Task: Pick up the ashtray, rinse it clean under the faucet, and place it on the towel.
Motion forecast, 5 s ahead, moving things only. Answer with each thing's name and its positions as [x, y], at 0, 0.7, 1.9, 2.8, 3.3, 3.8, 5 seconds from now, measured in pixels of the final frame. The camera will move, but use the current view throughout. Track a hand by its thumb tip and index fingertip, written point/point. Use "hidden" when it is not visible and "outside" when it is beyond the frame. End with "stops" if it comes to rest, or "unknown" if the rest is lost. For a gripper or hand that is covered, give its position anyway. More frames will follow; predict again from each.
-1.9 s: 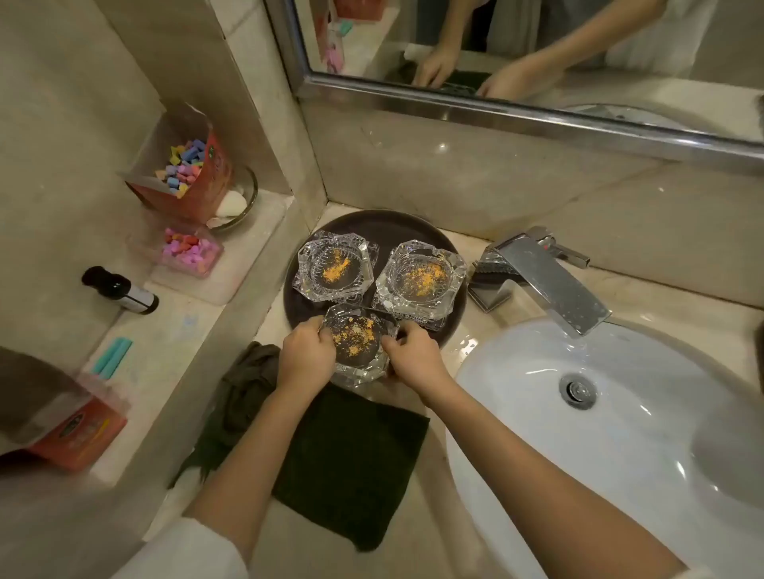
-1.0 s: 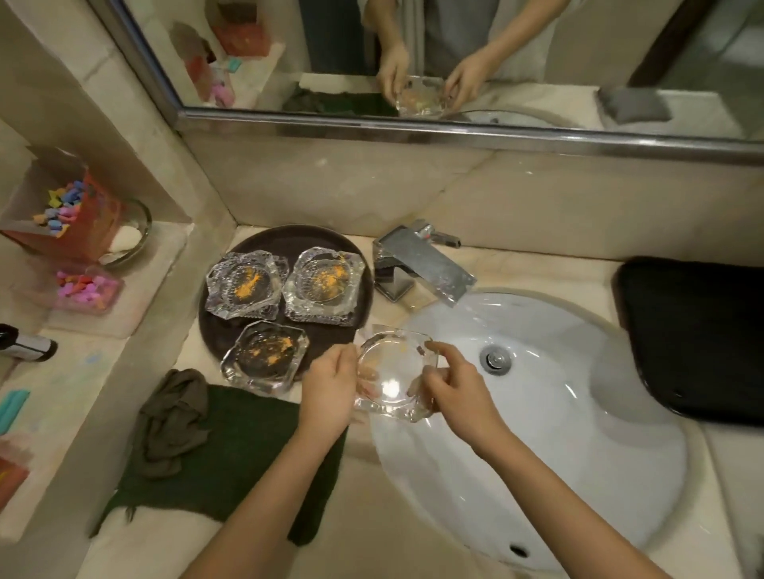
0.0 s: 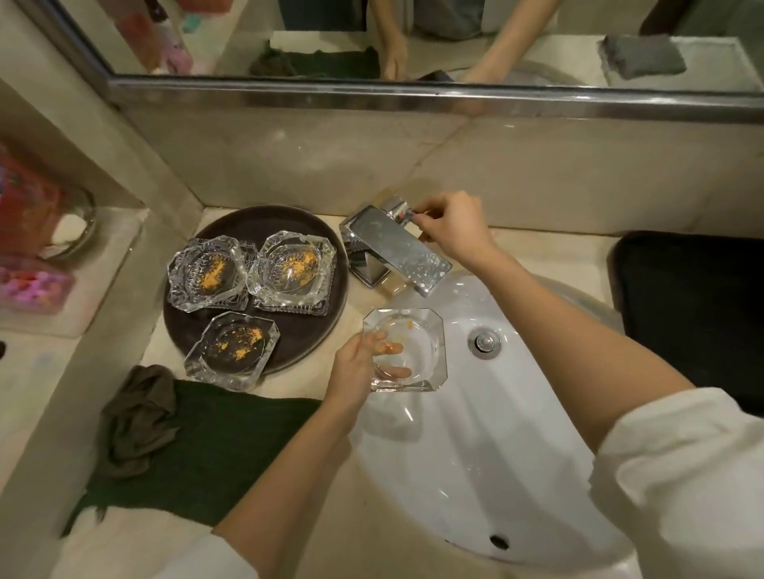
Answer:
clear glass ashtray: [405, 350] [391, 370] [397, 366] [426, 338] [433, 348] [432, 347] [431, 332]
left hand: [374, 329]/[393, 335] [358, 342]/[378, 352] [365, 338]/[385, 343] [398, 319]/[411, 319] [413, 337]/[422, 338] [437, 355]/[420, 333] [418, 339]/[418, 332]
right hand: [414, 213]/[412, 214] [422, 205]/[414, 210] [423, 209]/[415, 217] [453, 317]/[448, 317] [460, 333]/[447, 334] [432, 338]/[447, 327] [442, 326]/[450, 315]

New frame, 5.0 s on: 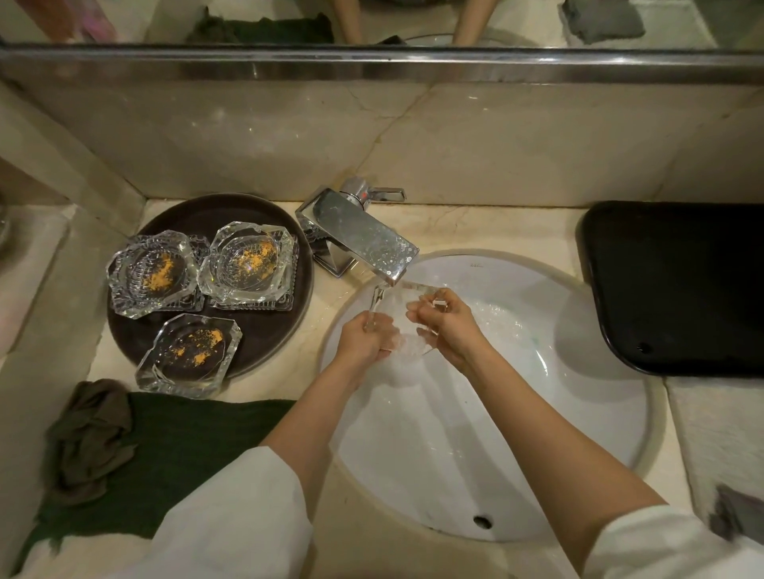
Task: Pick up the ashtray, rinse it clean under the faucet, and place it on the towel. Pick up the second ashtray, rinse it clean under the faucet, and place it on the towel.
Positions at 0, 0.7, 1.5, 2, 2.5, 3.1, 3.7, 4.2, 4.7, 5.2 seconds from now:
clear glass ashtray: [403, 319] [397, 323] [406, 332] [407, 337] [405, 353] [398, 331] [396, 335] [361, 372] [235, 460] [228, 444]
left hand: [391, 326]/[390, 320] [382, 321]/[386, 313] [377, 319]/[388, 320] [380, 336]/[389, 326] [380, 328]/[387, 332] [381, 332]/[381, 315] [361, 350]/[385, 329] [334, 342]/[336, 359] [214, 428]/[200, 447] [207, 361]/[207, 357]
right hand: [415, 312]/[422, 300] [412, 318]/[406, 307] [424, 308]/[421, 306] [428, 341]/[422, 329] [424, 333]/[423, 339] [423, 320]/[416, 319] [419, 335]/[410, 328] [380, 338]/[389, 344] [255, 416]/[277, 400] [265, 321]/[288, 322]

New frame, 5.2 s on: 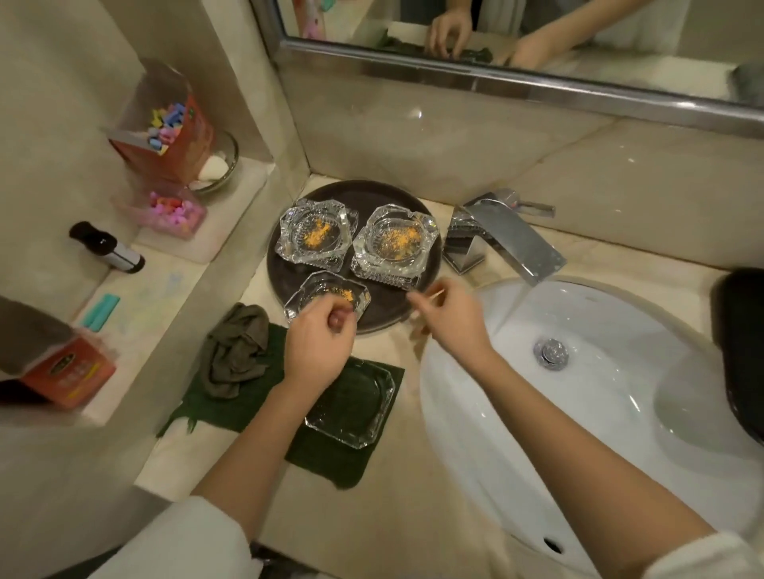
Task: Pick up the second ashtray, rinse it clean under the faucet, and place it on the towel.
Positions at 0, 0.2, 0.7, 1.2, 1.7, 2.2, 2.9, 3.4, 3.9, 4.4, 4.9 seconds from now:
clear glass ashtray: [396, 240] [396, 240] [398, 242] [490, 338] [516, 319] [511, 319] [508, 327] [514, 332] [512, 337] [511, 344] [525, 330]
left hand: [351, 311]/[351, 308] [367, 236]/[353, 225] [368, 243]/[358, 226] [473, 334]/[477, 318] [498, 323]/[501, 311] [492, 314]/[494, 296] [500, 320]/[505, 298] [507, 327]/[503, 307] [513, 313]/[519, 319] [501, 302]/[511, 313] [537, 335]/[494, 290]
right hand: [405, 292]/[419, 299] [423, 235]/[434, 249] [427, 239]/[431, 240] [507, 329]/[512, 317] [506, 354]/[502, 314] [501, 367]/[493, 336] [521, 322]/[544, 295] [532, 325]/[532, 318] [533, 368]/[515, 323] [519, 320]/[540, 312] [547, 319]/[532, 309]

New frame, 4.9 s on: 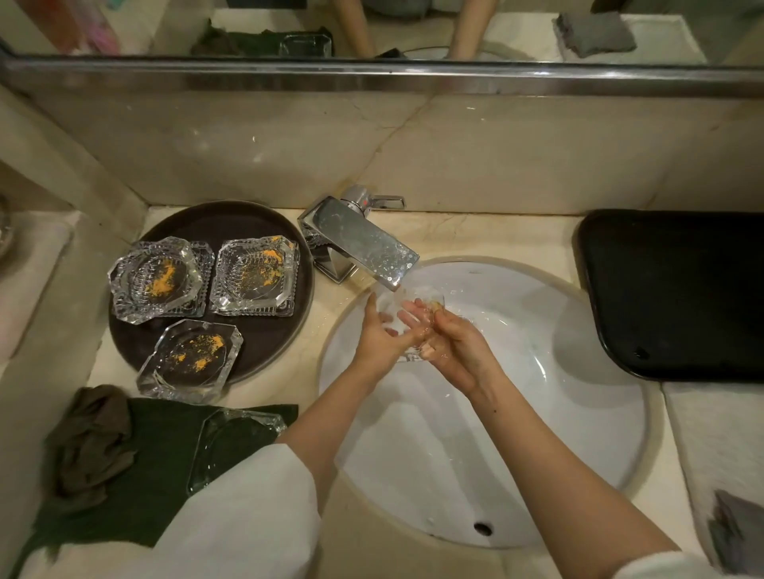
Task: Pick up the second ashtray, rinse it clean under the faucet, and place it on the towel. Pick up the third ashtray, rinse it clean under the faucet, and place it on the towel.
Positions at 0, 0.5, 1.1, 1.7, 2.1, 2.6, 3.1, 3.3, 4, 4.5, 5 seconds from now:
clear glass ashtray: [414, 325] [402, 331] [397, 322] [391, 339] [400, 344] [384, 364] [239, 451] [233, 460] [236, 450] stops
clear glass ashtray: [191, 359] [191, 359] [191, 359] [191, 359] [191, 359] [191, 359] [191, 359] [191, 359] [191, 359] [206, 355] [357, 343]
left hand: [426, 327]/[380, 289] [415, 308]/[419, 307] [385, 318]/[388, 303] [377, 351]/[382, 317] [374, 368]/[395, 332] [359, 379]/[359, 345] [215, 431]/[209, 418] [205, 433]/[204, 428] [151, 369]/[138, 364] [149, 344]/[152, 328] [327, 337]/[320, 318]
right hand: [430, 309]/[414, 302] [402, 319]/[389, 310] [416, 378]/[408, 350] [407, 345]/[409, 339] [427, 345]/[430, 339] [414, 361]/[412, 354] [277, 434]/[286, 411] [274, 442]/[280, 421] [235, 358]/[250, 359] [236, 347]/[238, 354] [388, 329]/[388, 332]

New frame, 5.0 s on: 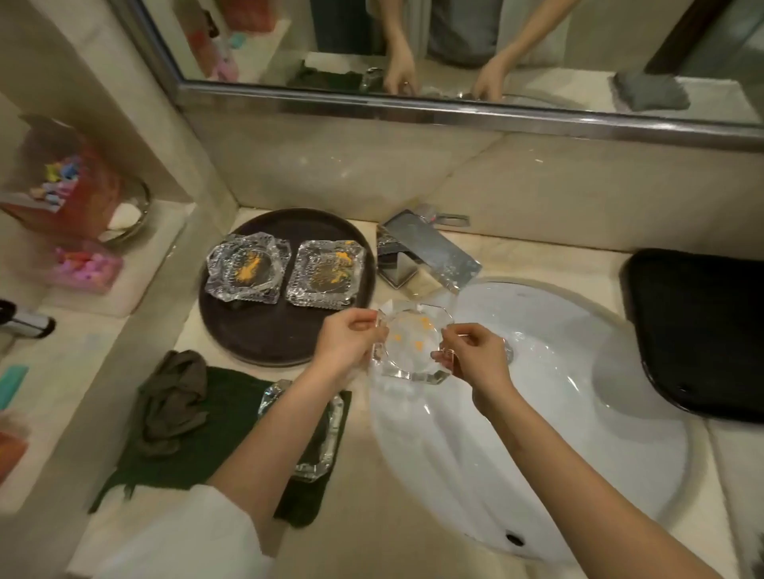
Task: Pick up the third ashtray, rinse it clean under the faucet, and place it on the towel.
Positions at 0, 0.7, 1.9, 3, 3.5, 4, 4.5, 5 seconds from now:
clear glass ashtray: [413, 341] [457, 332] stops
left hand: [388, 331]/[382, 315] [433, 323]/[428, 312] [445, 329]/[440, 311] [447, 324]/[441, 307] [441, 334]/[447, 313] [443, 313]/[445, 308] [443, 316]/[446, 322] [438, 330]/[445, 314]
right hand: [442, 332]/[441, 335] [485, 317]/[481, 307] [472, 312]/[472, 312] [460, 334]/[463, 318] [467, 332]/[468, 325] [460, 332]/[469, 321] [471, 319]/[475, 317] [467, 310]/[472, 324]

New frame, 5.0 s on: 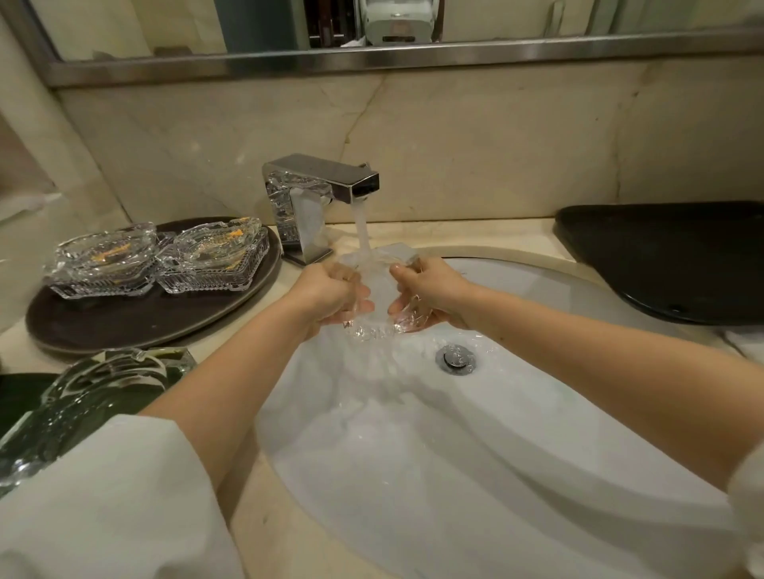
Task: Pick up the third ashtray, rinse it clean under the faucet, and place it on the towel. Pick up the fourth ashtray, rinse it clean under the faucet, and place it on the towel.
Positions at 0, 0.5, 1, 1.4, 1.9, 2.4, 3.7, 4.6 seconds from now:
clear glass ashtray: [382, 293] [379, 302] [392, 292] [392, 288] [361, 269] [145, 295] [38, 424] [37, 444]
left hand: [360, 299]/[365, 277] [358, 308]/[357, 276] [369, 296]/[380, 282] [363, 325]/[382, 275] [331, 273]/[340, 267] [83, 268]/[89, 300] outside [164, 224]/[173, 237]
right hand: [390, 267]/[400, 283] [387, 287]/[389, 289] [399, 274]/[397, 265] [429, 271]/[417, 265] [377, 245]/[376, 233] [161, 274]/[181, 259] [22, 400]/[31, 373] [235, 212]/[254, 243]

